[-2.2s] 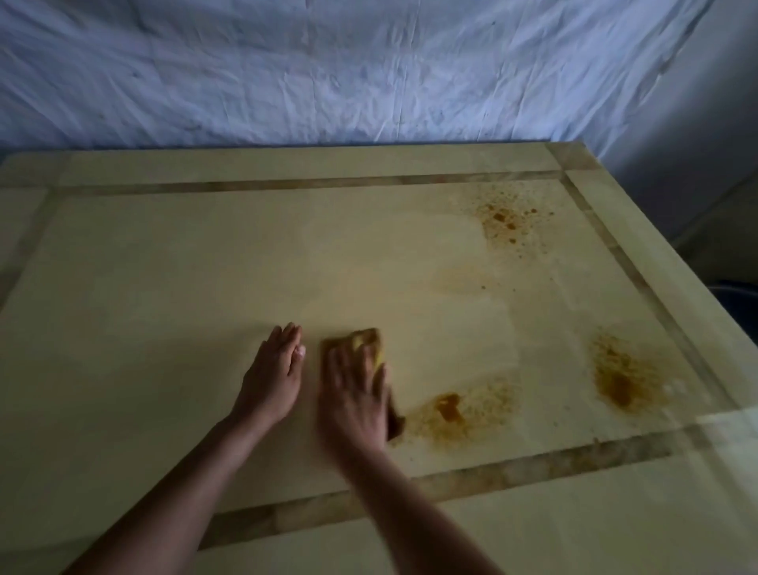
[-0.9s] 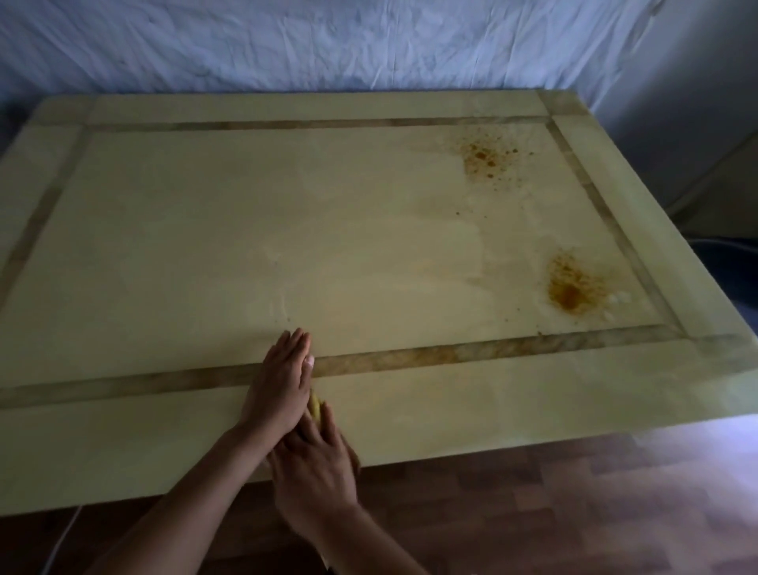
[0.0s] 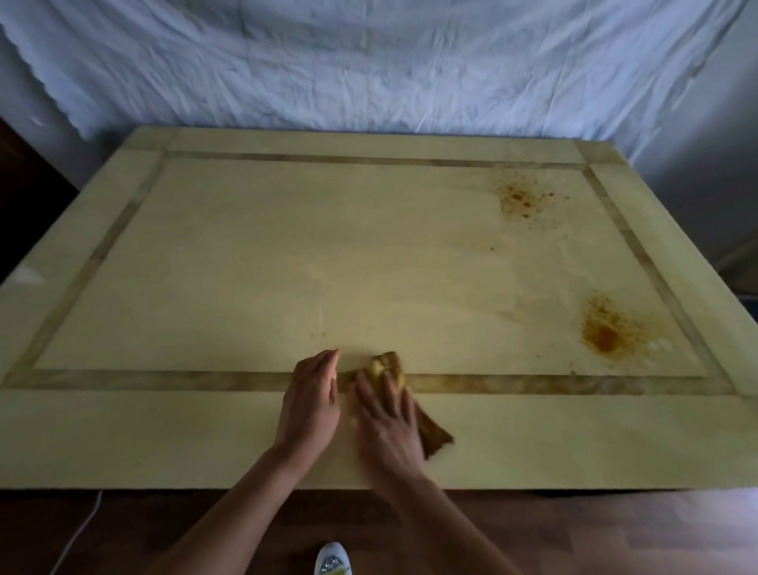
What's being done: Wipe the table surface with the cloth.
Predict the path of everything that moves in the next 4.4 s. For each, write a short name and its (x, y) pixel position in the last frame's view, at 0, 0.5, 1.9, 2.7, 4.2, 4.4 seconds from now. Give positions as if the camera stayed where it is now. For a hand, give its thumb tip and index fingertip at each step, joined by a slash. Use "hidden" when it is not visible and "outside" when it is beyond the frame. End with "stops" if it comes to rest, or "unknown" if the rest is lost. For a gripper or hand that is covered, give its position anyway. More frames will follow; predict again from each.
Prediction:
yellow-brown cloth: (400, 401) (406, 305) (687, 378) (639, 323) (497, 299) (440, 265)
left hand: (329, 372)/(333, 345) (288, 326)/(294, 300) (498, 343)/(488, 317) (531, 317)/(515, 296) (484, 240)/(473, 229) (480, 230)/(468, 221)
right hand: (361, 436)/(355, 398) (373, 316)/(383, 284) (660, 393)/(663, 362) (612, 335)/(612, 304) (457, 312)/(448, 289) (449, 280)/(465, 259)

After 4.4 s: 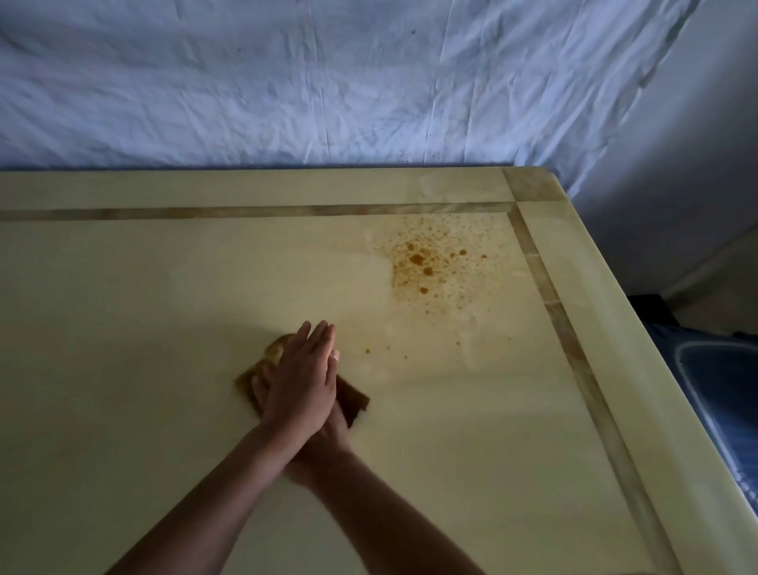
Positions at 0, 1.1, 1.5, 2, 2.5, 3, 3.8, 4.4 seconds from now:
yellow-brown cloth: (296, 382) (356, 291) (512, 268) (321, 248) (488, 224) (325, 206) (396, 188) (542, 173)
left hand: (334, 346)/(330, 321) (307, 286)/(300, 269) (316, 272)/(312, 258) (302, 240)/(293, 223) (327, 242)/(320, 227) (326, 252)/(325, 250) (363, 239)/(359, 248) (377, 217)/(374, 203)
right hand: (307, 405)/(336, 366) (318, 314)/(316, 277) (483, 267)/(497, 246) (288, 281)/(284, 237) (459, 224)/(469, 206) (301, 216)/(296, 202) (372, 199)/(366, 182) (524, 181)/(531, 165)

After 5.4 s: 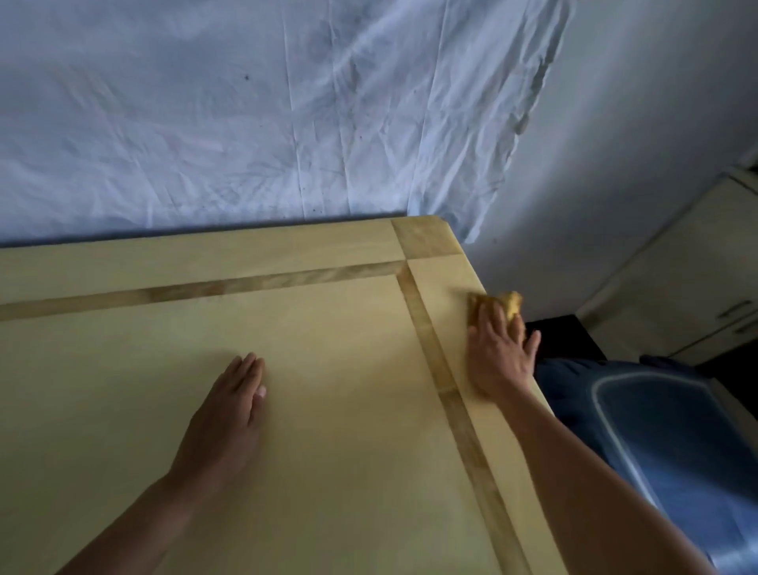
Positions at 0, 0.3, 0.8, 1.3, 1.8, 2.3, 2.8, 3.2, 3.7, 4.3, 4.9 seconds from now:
yellow-brown cloth: (497, 317) (457, 374) (444, 445) (480, 566) outside outside outside outside outside hidden hidden
left hand: (260, 385)/(260, 353) (238, 435)/(240, 398) (229, 559)/(232, 501) outside/(236, 523) outside outside outside outside outside unknown
right hand: (475, 326)/(488, 301) (421, 386)/(433, 348) (416, 475)/(422, 424) outside/(442, 525) outside outside outside outside unknown

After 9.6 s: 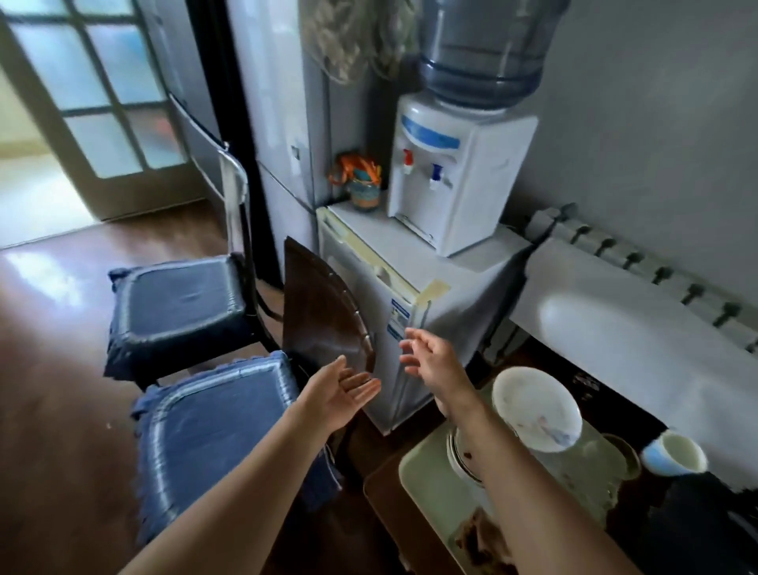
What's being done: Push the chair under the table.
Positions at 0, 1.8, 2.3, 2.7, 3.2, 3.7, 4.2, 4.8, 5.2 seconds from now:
wooden chair with blue cushion: (261, 409) (216, 428) (136, 470) (29, 534) outside outside outside outside outside
right hand: (415, 341)/(405, 333) (165, 303)/(168, 301) outside outside outside outside outside outside outside

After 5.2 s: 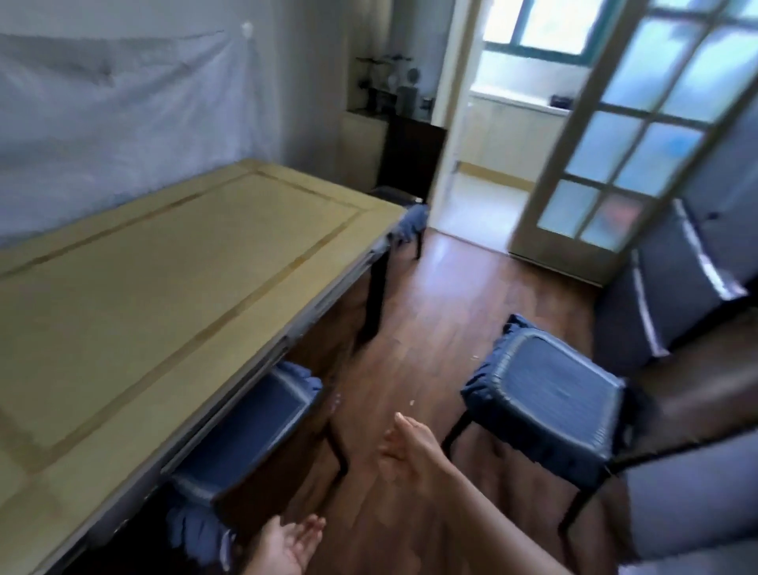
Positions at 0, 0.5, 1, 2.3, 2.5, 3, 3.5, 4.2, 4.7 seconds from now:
wooden chair with blue cushion: (586, 409) (586, 409) (586, 409) (580, 414) (579, 403) (556, 381) (528, 368) (455, 340) (394, 334)
left hand: (281, 507)/(314, 519) (556, 405)/(566, 419) (675, 374)/(680, 390) outside (739, 389)/outside (685, 358)/(714, 350) (616, 302)/(619, 331) (498, 270)/(517, 299) (425, 272)/(437, 295)
right hand: (392, 416)/(391, 427) (669, 442)/(633, 442) outside/(728, 416) outside (757, 347)/outside (706, 315)/(711, 310) (653, 276)/(661, 271) (544, 238)/(551, 234) (461, 237)/(461, 236)

